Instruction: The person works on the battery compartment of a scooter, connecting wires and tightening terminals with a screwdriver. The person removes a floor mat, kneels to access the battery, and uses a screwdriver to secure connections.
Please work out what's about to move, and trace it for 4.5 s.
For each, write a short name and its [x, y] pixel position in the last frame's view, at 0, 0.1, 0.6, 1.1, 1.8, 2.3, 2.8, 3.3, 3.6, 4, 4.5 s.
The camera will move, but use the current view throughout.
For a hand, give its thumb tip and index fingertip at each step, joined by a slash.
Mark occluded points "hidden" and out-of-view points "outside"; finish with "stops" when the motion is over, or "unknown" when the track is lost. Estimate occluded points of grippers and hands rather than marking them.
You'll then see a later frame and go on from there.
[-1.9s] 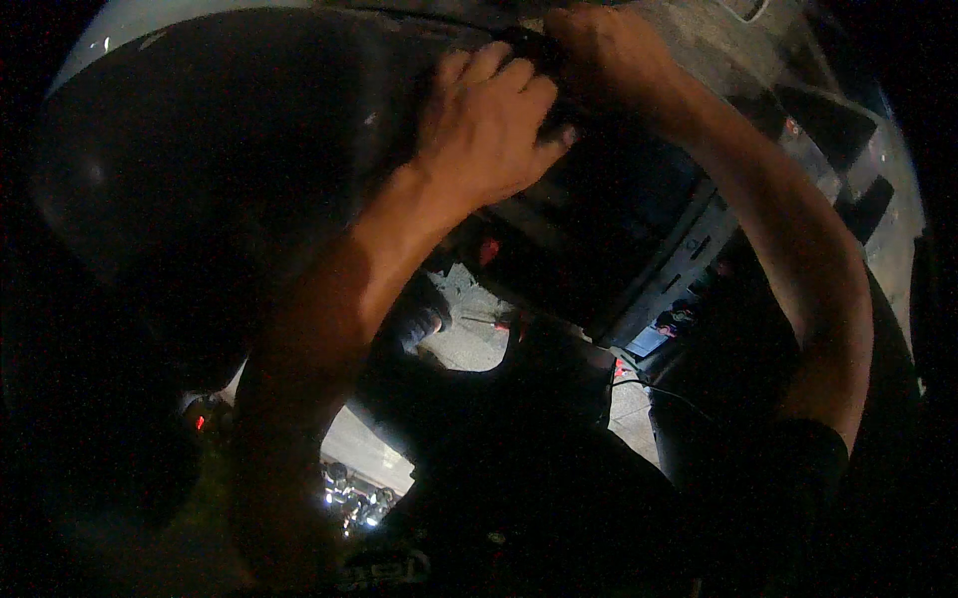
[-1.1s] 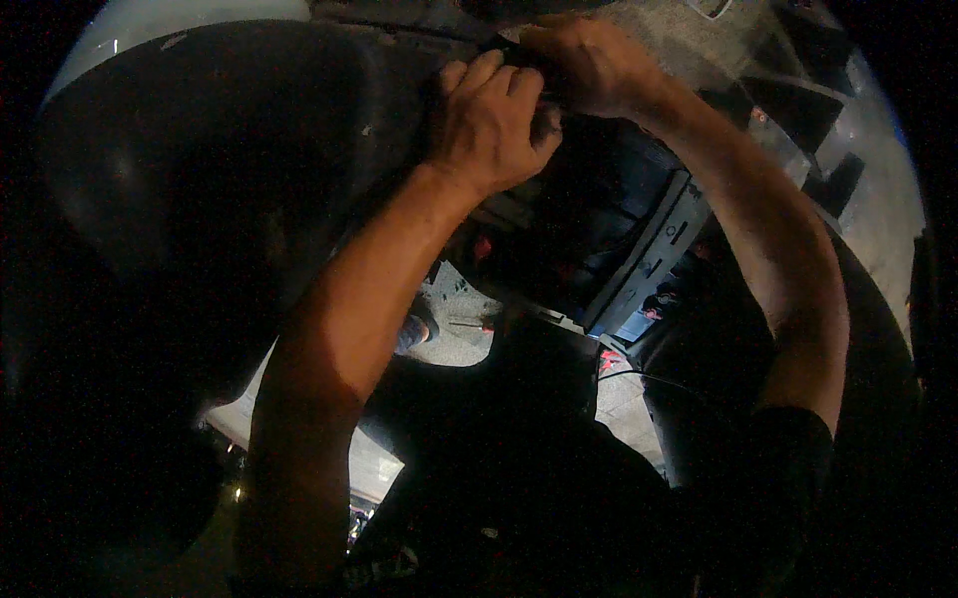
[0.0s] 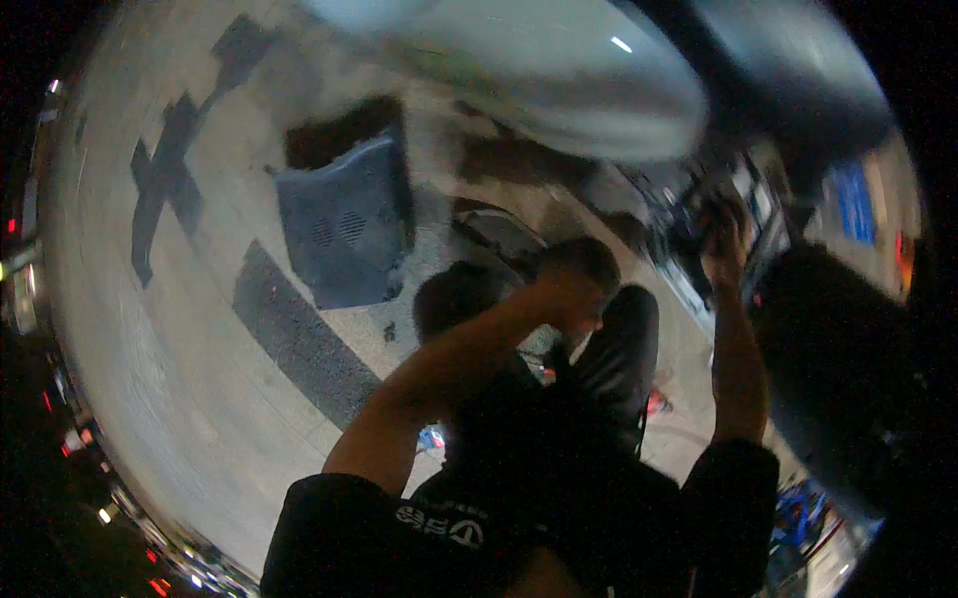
left hand: [597, 329]/[592, 302] [584, 328]/[583, 305] [311, 376]/[319, 371] unknown
right hand: [716, 218]/[723, 198] [708, 220]/[717, 199] [668, 394]/[668, 390] [449, 292]/[466, 296] [145, 123]/[149, 135] outside outside outside [721, 45]/[718, 58] [724, 134]/[728, 151] [700, 134]/[723, 166]

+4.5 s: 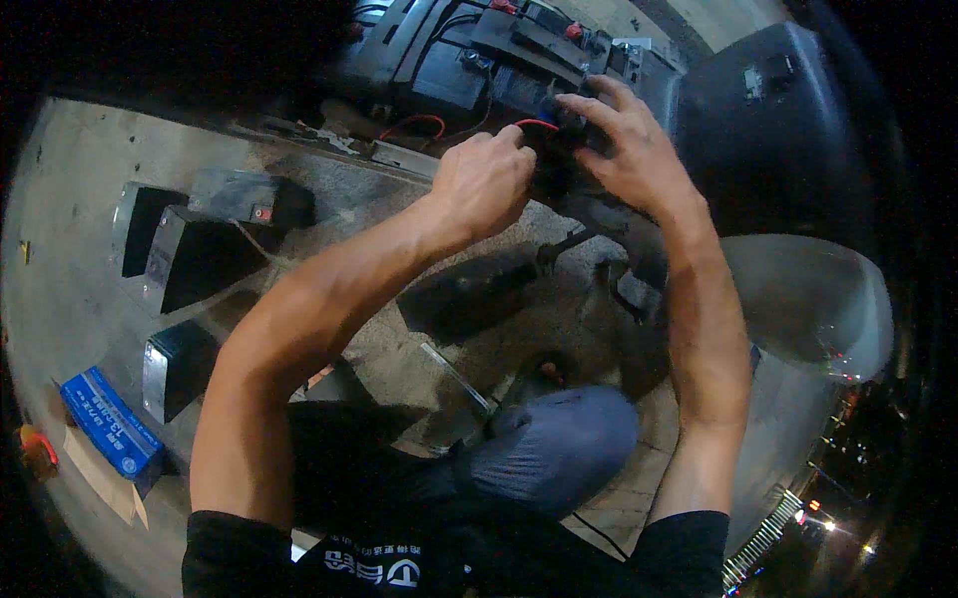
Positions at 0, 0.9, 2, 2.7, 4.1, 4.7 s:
black cable bundle: [557, 157] [553, 151] [526, 159] [542, 145] [538, 161] [530, 172]
left hand: [520, 181]/[516, 167] [512, 184]/[510, 160] [490, 196]/[501, 167] [514, 181]/[509, 160] [549, 180]/[542, 162] [518, 168]/[516, 144]
right hand: [587, 145]/[568, 94] [585, 150]/[568, 95] [555, 140]/[554, 76] [561, 143]/[559, 75] [557, 148]/[558, 70] [564, 169]/[546, 105]

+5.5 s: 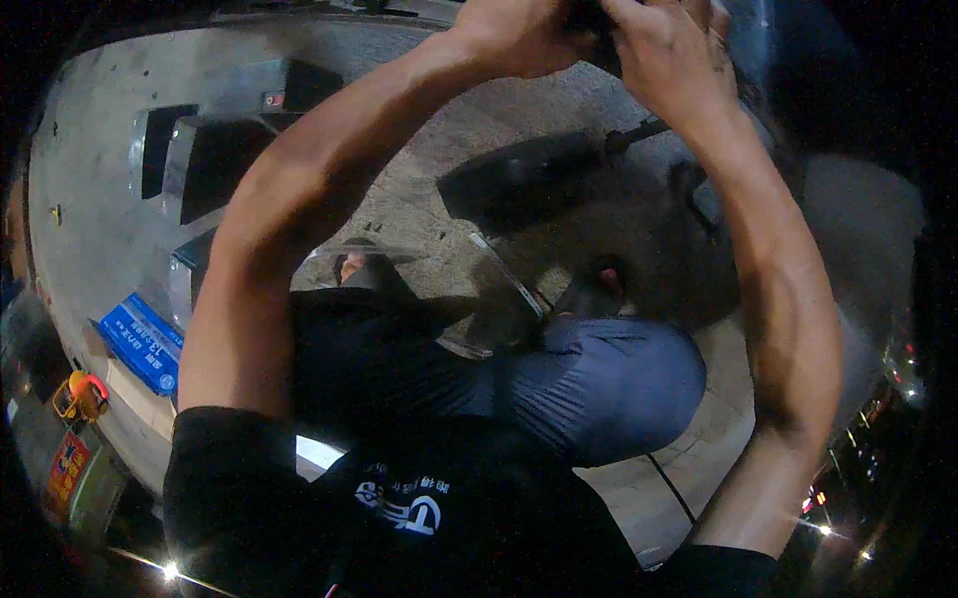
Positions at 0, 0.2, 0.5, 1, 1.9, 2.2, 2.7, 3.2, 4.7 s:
black cable bundle: [590, 21] [597, 18] [607, 25] [600, 17] [564, 16] [554, 11] [564, 16] [613, 5] [597, 18]
left hand: [581, 33]/[586, 7] [583, 28]/outside [585, 26]/[590, 10] [581, 23]/[585, 8] outside outside outside [563, 71]/[568, 47] [568, 93]/[573, 34]
right hand: [625, 23]/[614, 6] [626, 25]/[620, 1] [622, 33]/outside [612, 31]/[623, 7] [574, 24]/[576, 8] [565, 19]/outside [569, 22]/outside outside [635, 12]/outside

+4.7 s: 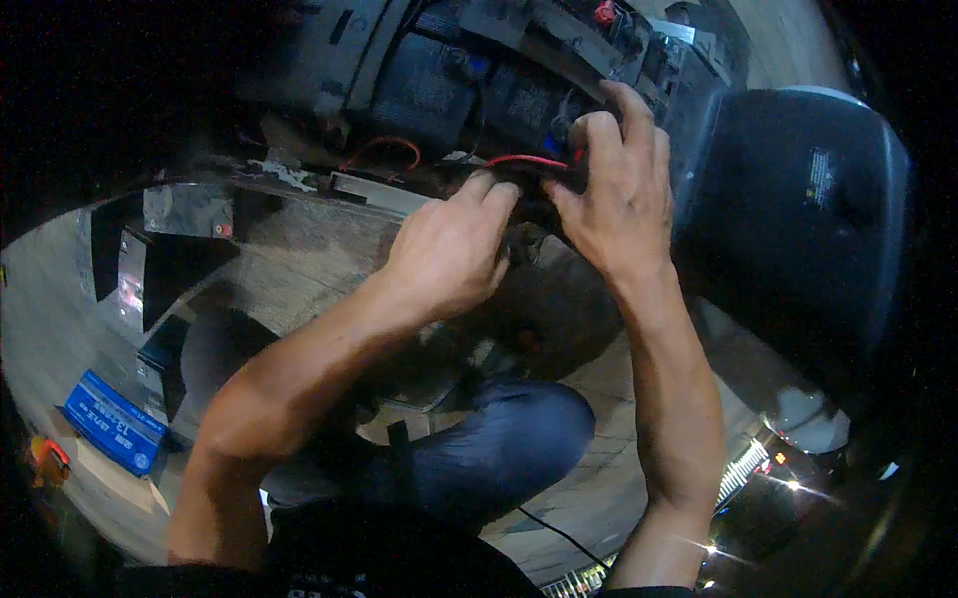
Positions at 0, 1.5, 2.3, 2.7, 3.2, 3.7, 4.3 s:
black cable bundle: [531, 185] [525, 189] [534, 188] [551, 209] [555, 191] [578, 200] [551, 191]
left hand: [496, 255]/[505, 191] [502, 246]/[511, 204] [510, 232]/[502, 187] [525, 231]/[519, 193] [520, 220]/[513, 186] [524, 218]/[540, 172] [495, 58]/[518, 4]
right hand: [569, 176]/[586, 129] [556, 178]/[561, 126] [571, 178]/[569, 116] [588, 214]/[596, 187] [600, 138]/[622, 98] [618, 48]/[636, 21] [588, 116]/[633, 63]

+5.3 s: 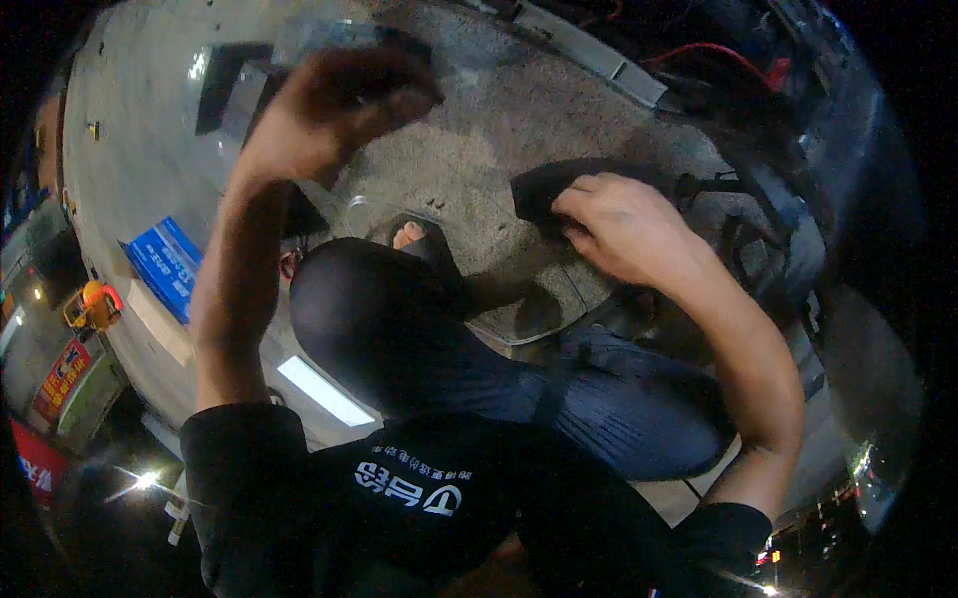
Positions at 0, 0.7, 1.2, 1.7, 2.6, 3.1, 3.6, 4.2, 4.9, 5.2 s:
left hand: [411, 104]/[425, 81] [384, 276]/[384, 275] [427, 436]/[428, 429] [587, 464]/[575, 451] [905, 380]/[903, 376] unknown
right hand: [581, 226]/[571, 201] [631, 240]/[631, 180] [694, 399]/[706, 373] [719, 522]/[723, 511] unknown

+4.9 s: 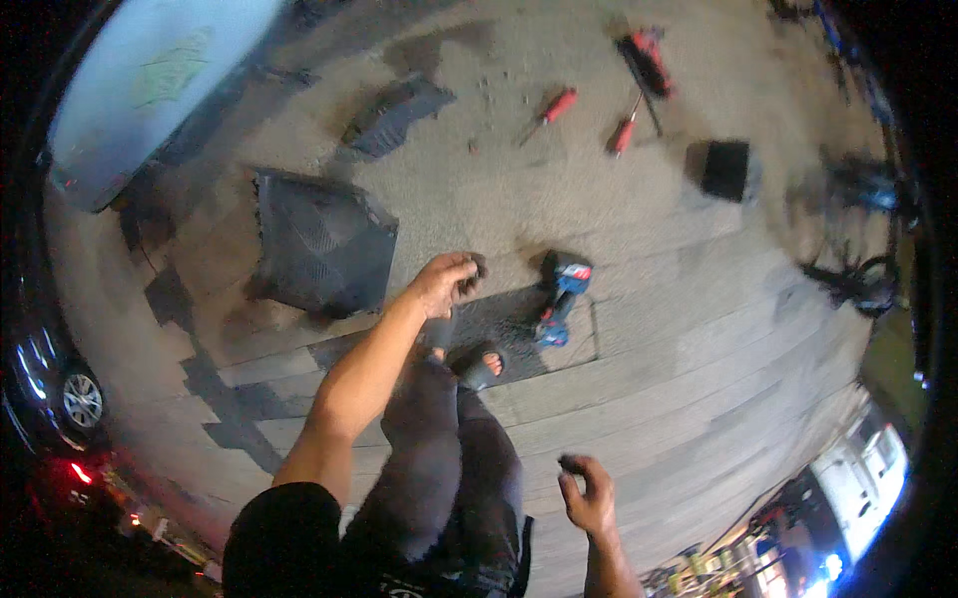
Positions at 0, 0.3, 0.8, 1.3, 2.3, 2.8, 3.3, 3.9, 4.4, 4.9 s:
small metal bolts: [473, 274] [472, 191] outside hidden hidden hidden hidden hidden hidden hidden
left hand: [470, 264]/[477, 264] [507, 179]/[541, 174] outside outside outside outside outside outside outside outside
right hand: [565, 474]/[567, 460] [569, 219]/[560, 158] outside outside outside outside outside outside outside outside

